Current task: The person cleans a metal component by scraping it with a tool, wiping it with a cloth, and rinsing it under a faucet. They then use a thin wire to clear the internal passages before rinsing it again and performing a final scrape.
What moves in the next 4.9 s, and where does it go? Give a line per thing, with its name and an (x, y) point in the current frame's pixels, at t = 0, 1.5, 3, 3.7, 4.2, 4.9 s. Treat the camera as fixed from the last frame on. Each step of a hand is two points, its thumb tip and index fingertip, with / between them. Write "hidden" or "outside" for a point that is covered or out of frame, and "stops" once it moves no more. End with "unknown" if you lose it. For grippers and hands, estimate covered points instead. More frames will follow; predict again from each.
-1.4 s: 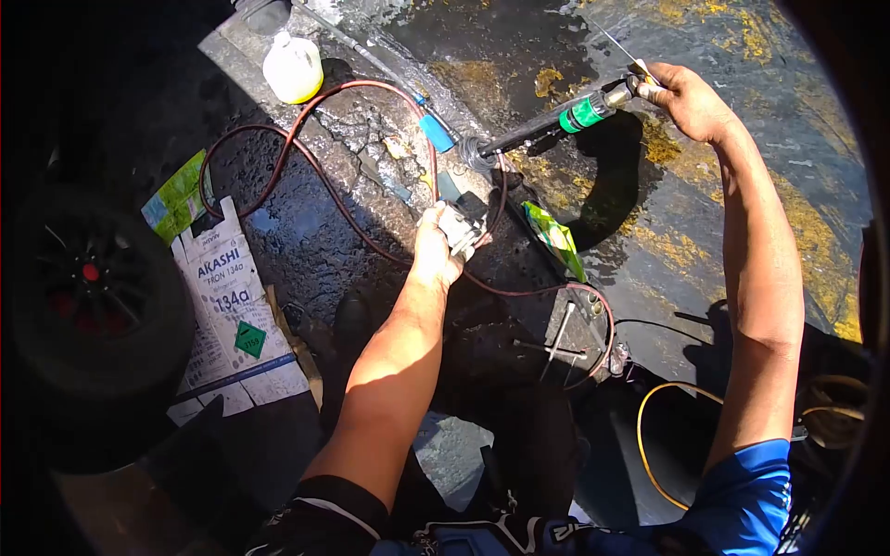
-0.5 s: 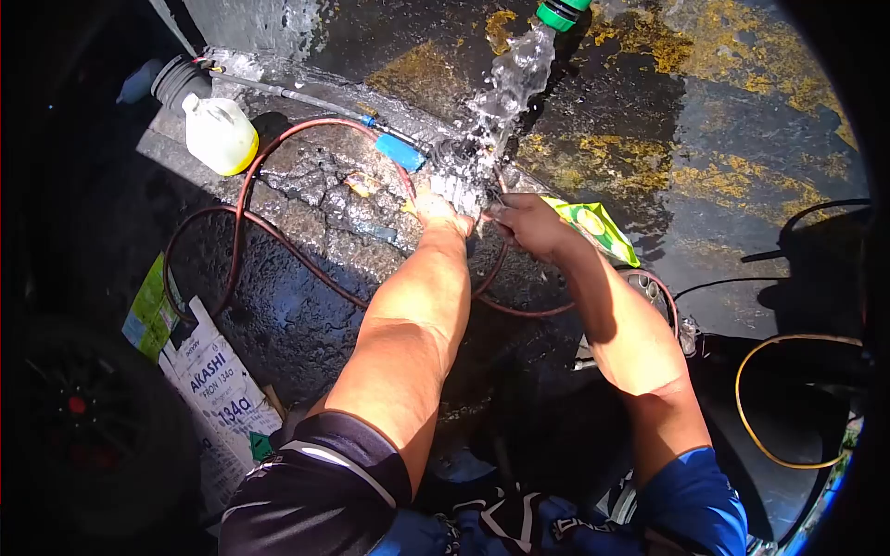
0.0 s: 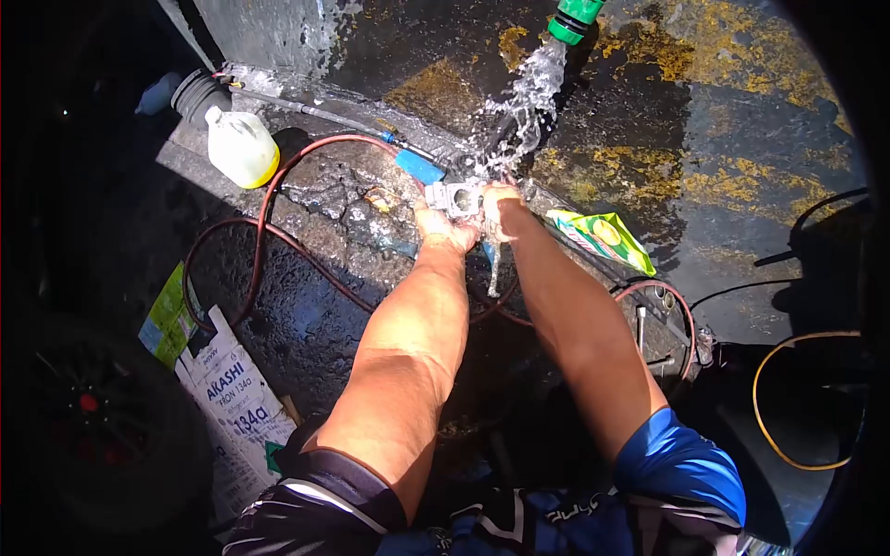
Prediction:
silver metal valve housing: (456, 199) (478, 203) (476, 198) (468, 190) (477, 174) (485, 181)
thin metal wire: (495, 271) hidden hidden hidden hidden (623, 107)
left hand: (426, 192)/(446, 178) (467, 207)/(478, 178) (445, 186)/(469, 181) (445, 167)/(471, 169) (459, 176)/(476, 157) (484, 206)/(489, 191)
right hand: (480, 184)/(475, 187) (498, 177)/(477, 185) (479, 184)/(479, 176) (485, 162)/(481, 155) (500, 149)/(493, 145) (605, 140)/(607, 148)

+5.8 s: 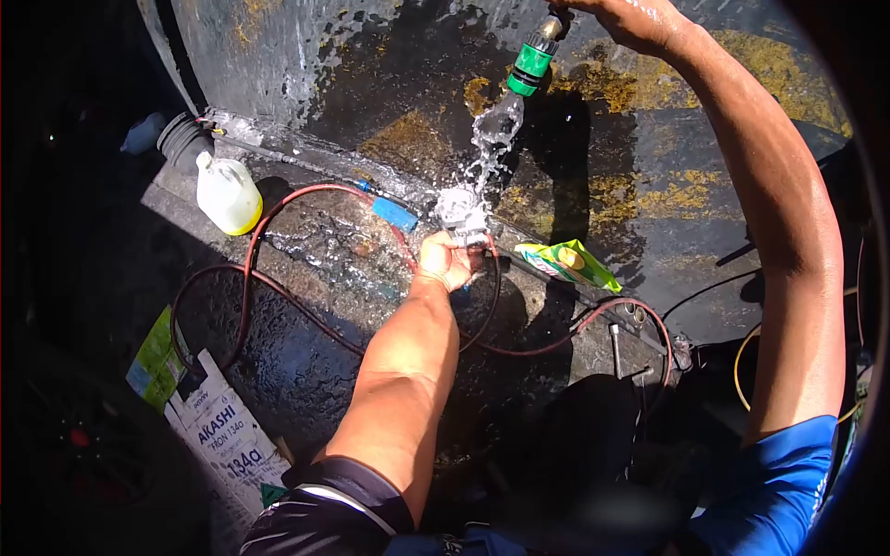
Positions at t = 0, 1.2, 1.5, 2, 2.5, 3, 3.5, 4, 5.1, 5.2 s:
silver metal valve housing: (462, 215) (440, 206) (417, 205) (464, 215) (385, 187) (297, 341) (298, 342) (318, 340) stops
thin metal wire: hidden hidden (465, 162) (492, 241) (482, 215) (338, 331) (336, 350) (344, 344) (366, 336) (365, 334)
left hand: (457, 235)/(474, 216) (415, 201)/(426, 176) (399, 202)/(428, 196) (441, 188)/(474, 206) (381, 209)/(382, 169) (282, 350)/(295, 314) (265, 343)/(290, 315) (288, 328)/(312, 311) (288, 326)/(304, 308) (294, 328)/(310, 311)
right hand: (596, 4)/outside (580, 4)/outside (467, 214)/(470, 196) (474, 199)/(470, 193) (503, 232)/(485, 210) (386, 336)/(359, 324) (349, 350)/(378, 355) (359, 345)/(388, 353) (384, 336)/(413, 344) (382, 335)/(410, 343)

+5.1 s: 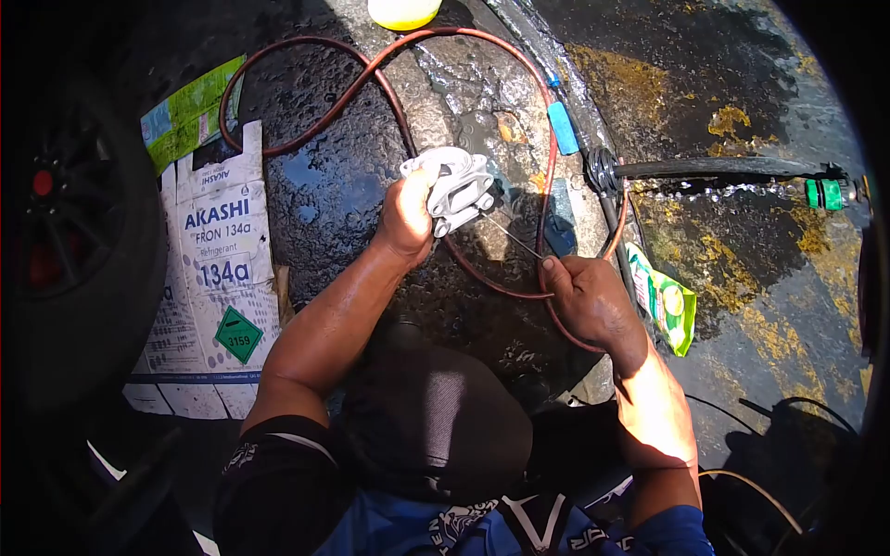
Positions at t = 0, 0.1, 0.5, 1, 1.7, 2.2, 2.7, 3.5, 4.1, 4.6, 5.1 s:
silver metal valve housing: (453, 189) (460, 193) (457, 189) (464, 184) (482, 177) (589, 138) hidden hidden hidden outside outside
thin metal wire: (516, 239) (511, 235) (512, 237) (528, 223) (531, 221) (615, 197) (832, 380) hidden hidden outside outside
left hand: (429, 160)/(463, 153) (436, 167)/(470, 163) (432, 158)/(469, 155) (443, 177)/(468, 150) (465, 190)/(479, 145) (588, 138)/(584, 106) unknown
right hand: (545, 258)/(558, 286) (539, 253)/(550, 280) (542, 257)/(554, 283) (561, 248)/(572, 274) (548, 248)/(557, 274) (636, 228)/(629, 255) (825, 422)/(786, 445) unknown

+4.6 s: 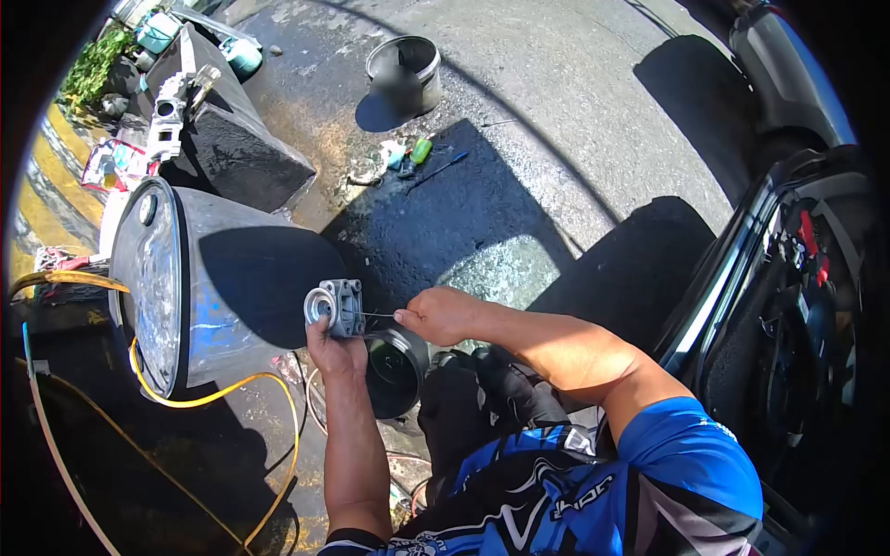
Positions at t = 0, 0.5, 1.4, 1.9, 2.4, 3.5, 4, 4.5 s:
silver metal valve housing: (335, 309) (355, 173) (355, 171) (351, 175) (358, 177) (370, 174) stops
thin metal wire: (378, 314) (387, 162) (474, 173) hidden hidden hidden hidden (479, 167)
green spray bottle: (419, 153) (419, 153) (419, 153) (420, 150) (408, 164) (402, 172) (418, 155) (417, 157)
left hand: (321, 314)/(324, 289) (343, 175)/(350, 166) (345, 176)/(347, 169) (344, 180)/(343, 173) (350, 181)/(351, 174) (361, 176)/(366, 171) stops
right hand: (399, 312)/(423, 325) (404, 157)/(423, 168) (481, 168)/(485, 165) (404, 165)/(398, 167) (396, 164)/(379, 162) (393, 166)/(384, 164) (420, 143)/(405, 140) (494, 169)/(492, 163)

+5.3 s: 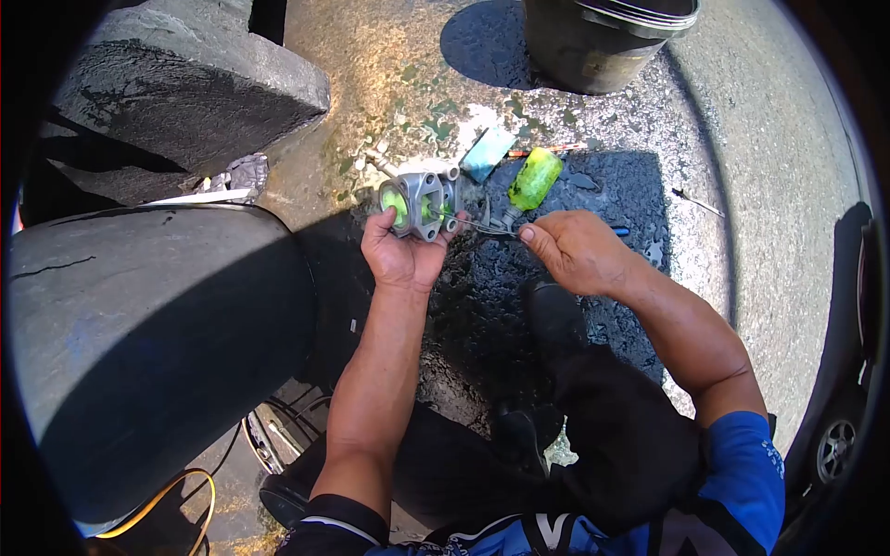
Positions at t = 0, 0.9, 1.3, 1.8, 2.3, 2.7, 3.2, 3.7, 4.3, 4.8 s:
silver metal valve housing: (419, 204) (424, 211) (399, 208) (353, 218) (349, 222) (343, 225) (344, 226) (348, 224) (363, 222) (351, 228)
thin metal wire: (489, 228) (484, 249) hidden hidden hidden hidden hidden hidden hidden hidden
long thin brush with blue handle and red tip: (617, 232) (617, 232) (554, 235) (535, 253) (462, 251) (445, 267) (444, 265) (448, 260) (434, 262) (441, 265)
left hand: (386, 205)/(412, 172) (392, 211)/(411, 186) (364, 212)/(384, 187) (320, 228)/(337, 200) (315, 225)/(336, 195) (300, 224)/(330, 199) (304, 224)/(334, 200) (308, 221)/(335, 201) (316, 224)/(345, 202) (314, 228)/(342, 214)
right hand: (521, 237)/(538, 244) (513, 256)/(535, 271) (579, 257)/(577, 245) (598, 269)/(583, 252) (542, 276)/(509, 262) (518, 285)/(489, 273) (513, 281)/(485, 272) (502, 279)/(514, 290) (488, 286)/(509, 291) (491, 289)/(511, 292)

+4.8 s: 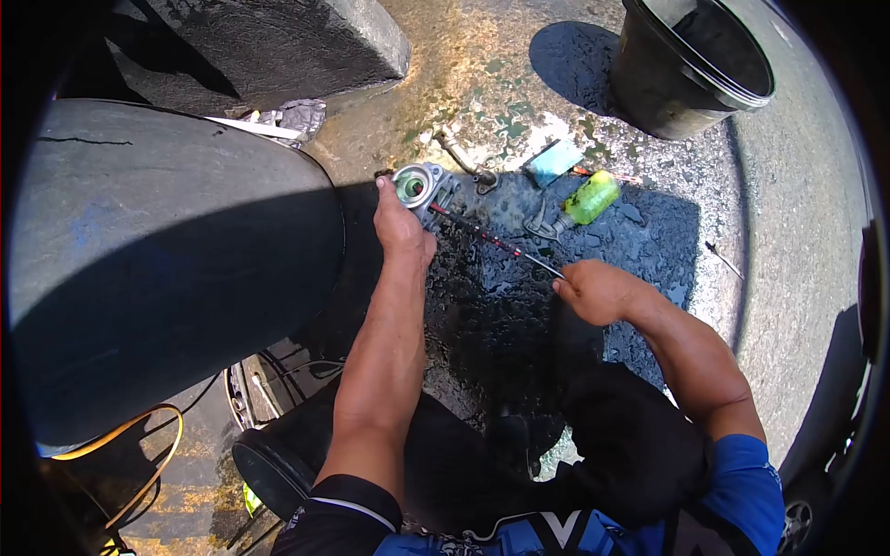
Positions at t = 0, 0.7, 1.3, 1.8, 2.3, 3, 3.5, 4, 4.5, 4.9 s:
long thin brush with blue handle and red tip: (515, 250) (506, 223) (511, 216) (510, 211) (516, 220) (520, 215) (525, 216) (519, 219) (513, 237) (515, 235)
left hand: (386, 181)/(417, 176) (379, 194)/(412, 177) (391, 200)/(422, 180) (383, 201)/(411, 184) (392, 183)/(415, 173) (396, 186)/(420, 179) (392, 182)/(417, 175) (393, 179)/(418, 175) (386, 178)/(407, 177) (393, 177)/(398, 179)
right hand: (551, 285)/(564, 294) (556, 244)/(572, 251) (561, 232)/(580, 240) (557, 228)/(574, 233) (560, 239)/(578, 257) (565, 240)/(585, 257) (565, 240)/(586, 254) (557, 241)/(578, 257) (549, 260)/(566, 280) (548, 258)/(565, 277)

